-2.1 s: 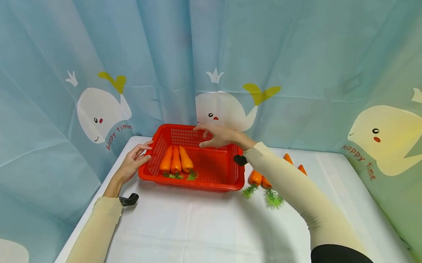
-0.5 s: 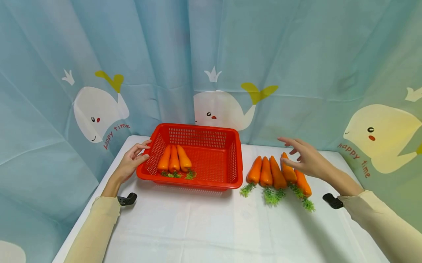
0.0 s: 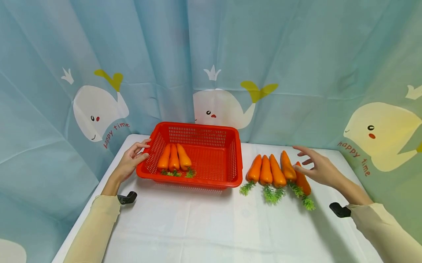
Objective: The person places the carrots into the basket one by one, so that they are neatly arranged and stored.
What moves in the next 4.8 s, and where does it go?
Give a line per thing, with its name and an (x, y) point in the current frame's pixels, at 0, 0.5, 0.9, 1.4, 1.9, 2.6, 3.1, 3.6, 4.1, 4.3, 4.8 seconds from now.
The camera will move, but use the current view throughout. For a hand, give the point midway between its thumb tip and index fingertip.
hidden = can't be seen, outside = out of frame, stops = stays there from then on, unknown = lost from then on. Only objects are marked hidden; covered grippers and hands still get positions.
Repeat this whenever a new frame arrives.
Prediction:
orange carrot with green leaves: (302, 180) (302, 180) (303, 179) (302, 178) (302, 178) (304, 177) (311, 172) (319, 160) (322, 144) (320, 141) (305, 138)
right hand: (302, 158) (308, 167) (306, 173) (306, 175) (306, 175) (307, 174) (312, 168) (320, 156) (325, 139) (324, 136) (308, 132)

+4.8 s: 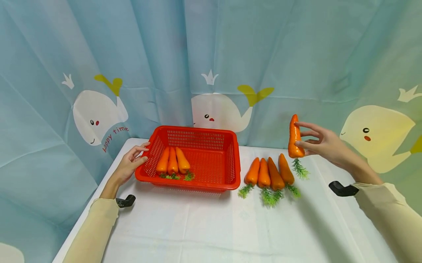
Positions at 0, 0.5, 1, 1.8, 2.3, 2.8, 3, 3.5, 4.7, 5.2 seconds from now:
orange carrot with green leaves: (295, 138) (263, 132) (232, 132) (200, 145) (193, 157) stops
right hand: (304, 134) (270, 128) (238, 128) (204, 141) (195, 151) (196, 154) (196, 155) (196, 156) (195, 149) (202, 137)

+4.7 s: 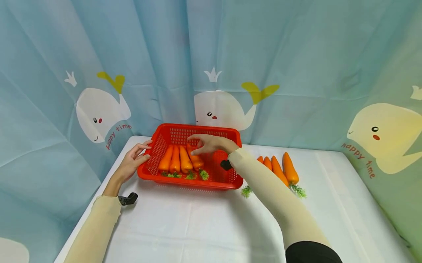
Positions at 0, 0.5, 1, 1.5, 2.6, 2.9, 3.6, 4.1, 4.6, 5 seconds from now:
right hand: (198, 147) (205, 135) (227, 133) (257, 134) (300, 151) (300, 154) (295, 165) unknown

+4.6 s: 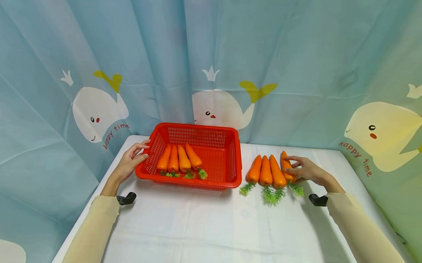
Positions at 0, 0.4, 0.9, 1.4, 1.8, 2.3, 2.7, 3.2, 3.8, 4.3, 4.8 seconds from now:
orange carrot with green leaves: (288, 167) (288, 167) (290, 165) (289, 162) (284, 153) (269, 144) (252, 140) (226, 139) (207, 144) (200, 148) (201, 153)
right hand: (292, 165) (292, 165) (294, 163) (294, 161) (290, 152) (276, 142) (258, 138) (232, 136) (212, 143) (205, 147) (205, 152)

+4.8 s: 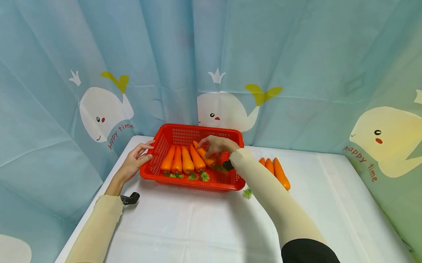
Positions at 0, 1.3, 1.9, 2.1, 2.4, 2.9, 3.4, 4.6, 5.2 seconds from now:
right hand: (209, 154) (211, 157) (211, 157) (211, 156) (211, 148) (222, 136) (245, 133) (288, 146) (290, 159)

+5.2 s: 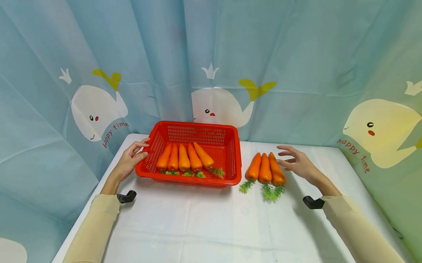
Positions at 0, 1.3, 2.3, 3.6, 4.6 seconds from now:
orange carrot with green leaves: (276, 170) (278, 169) (283, 165) (247, 137) (179, 143)
right hand: (285, 154) (280, 166) (284, 160) (252, 131) (185, 139)

